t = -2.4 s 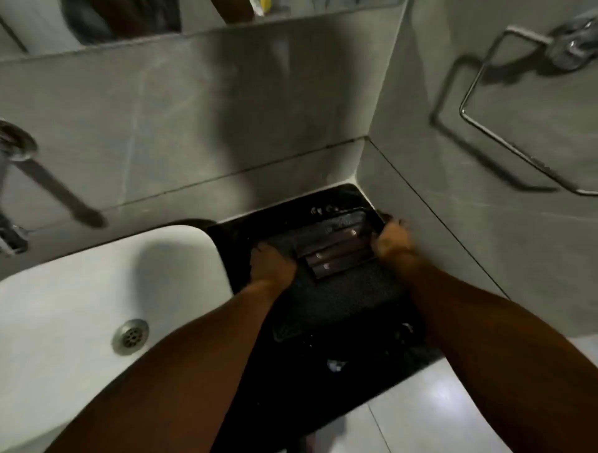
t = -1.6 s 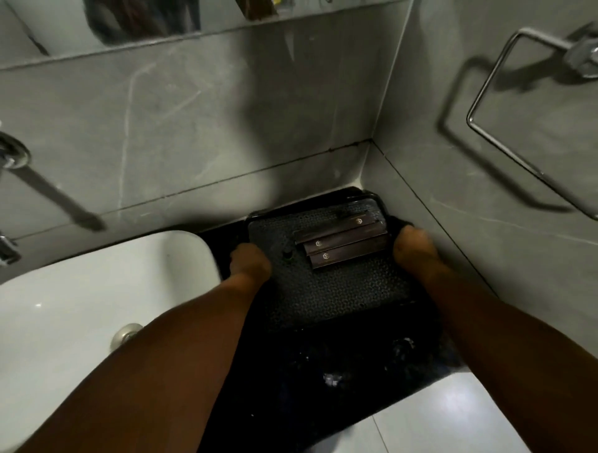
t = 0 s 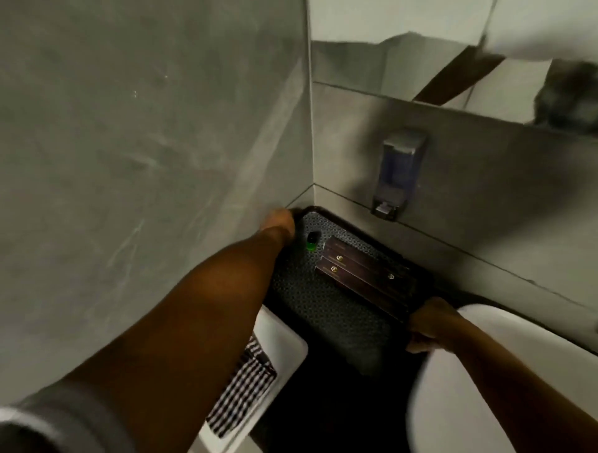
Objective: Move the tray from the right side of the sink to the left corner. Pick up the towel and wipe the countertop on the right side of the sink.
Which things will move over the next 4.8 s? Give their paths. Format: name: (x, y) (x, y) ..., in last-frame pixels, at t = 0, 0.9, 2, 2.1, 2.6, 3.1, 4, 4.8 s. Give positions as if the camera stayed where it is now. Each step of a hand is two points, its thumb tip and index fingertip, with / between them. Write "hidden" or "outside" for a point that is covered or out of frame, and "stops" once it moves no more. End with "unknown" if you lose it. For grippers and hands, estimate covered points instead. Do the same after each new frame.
black tray with toiletries: (344, 294) (337, 305) (339, 290) (339, 290) (339, 290) (339, 290) hidden hidden
black and white checkered towel: (241, 388) (241, 388) (259, 347) (286, 338) outside outside outside outside
left hand: (291, 223)/(288, 221) (293, 254)/(289, 250) (248, 345)/(249, 340) (268, 333)/(269, 328) outside outside outside outside
right hand: (414, 331)/(412, 330) (380, 306)/(388, 302) (268, 330)/(263, 314) (302, 324)/(288, 306) outside outside outside outside

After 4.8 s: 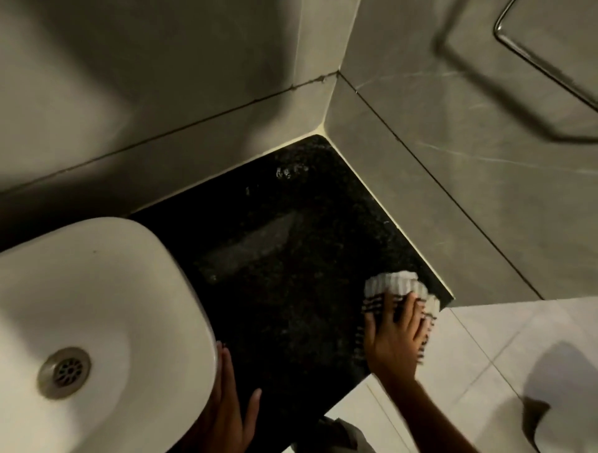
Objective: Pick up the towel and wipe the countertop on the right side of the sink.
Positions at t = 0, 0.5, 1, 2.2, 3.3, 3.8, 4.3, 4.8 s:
black and white checkered towel: (399, 313) (347, 264) (284, 269) (335, 237) (309, 302) (299, 299) (251, 286) outside
left hand: (258, 390)/(226, 357) (258, 388)/(226, 352) (270, 353)/(236, 326) (268, 351)/(234, 322) (267, 355)/(233, 322) (298, 309)/(268, 302) (212, 255)/(204, 252) outside
right hand: (370, 313)/(389, 298) (322, 271)/(338, 247) (253, 286)/(268, 255) (305, 246)/(323, 222) (278, 314)/(300, 280) (302, 306)/(327, 291) (259, 251)/(254, 249) outside

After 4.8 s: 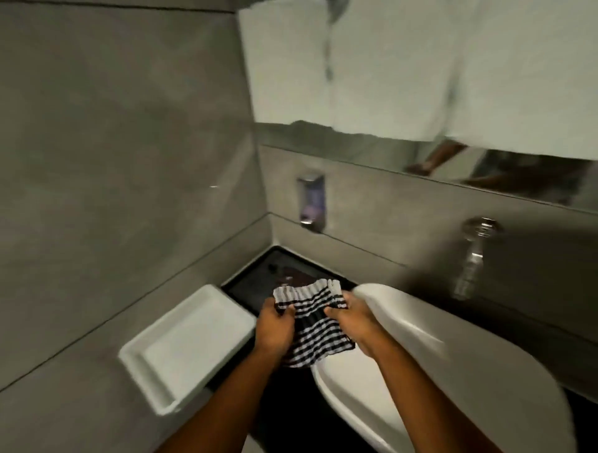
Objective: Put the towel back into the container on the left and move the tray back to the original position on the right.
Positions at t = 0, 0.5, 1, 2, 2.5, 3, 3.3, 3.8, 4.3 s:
black tray with toiletries: (271, 280) (271, 280) (271, 280) (283, 290) (295, 280) (412, 338) (568, 420) outside outside
black and white checkered towel: (313, 323) (178, 330) (207, 329) (207, 329) (207, 329) (207, 329) hidden hidden hidden
left hand: (291, 309)/(288, 302) (165, 338)/(159, 336) (180, 331)/(159, 333) (246, 261)/(244, 263) (250, 256)/(245, 256) (342, 305)/(333, 307) (463, 363)/(445, 355) outside outside
right hand: (325, 313)/(322, 301) (194, 315)/(197, 305) (246, 292)/(250, 290) (322, 291)/(325, 295) (348, 291)/(350, 291) (506, 363)/(509, 364) outside outside outside

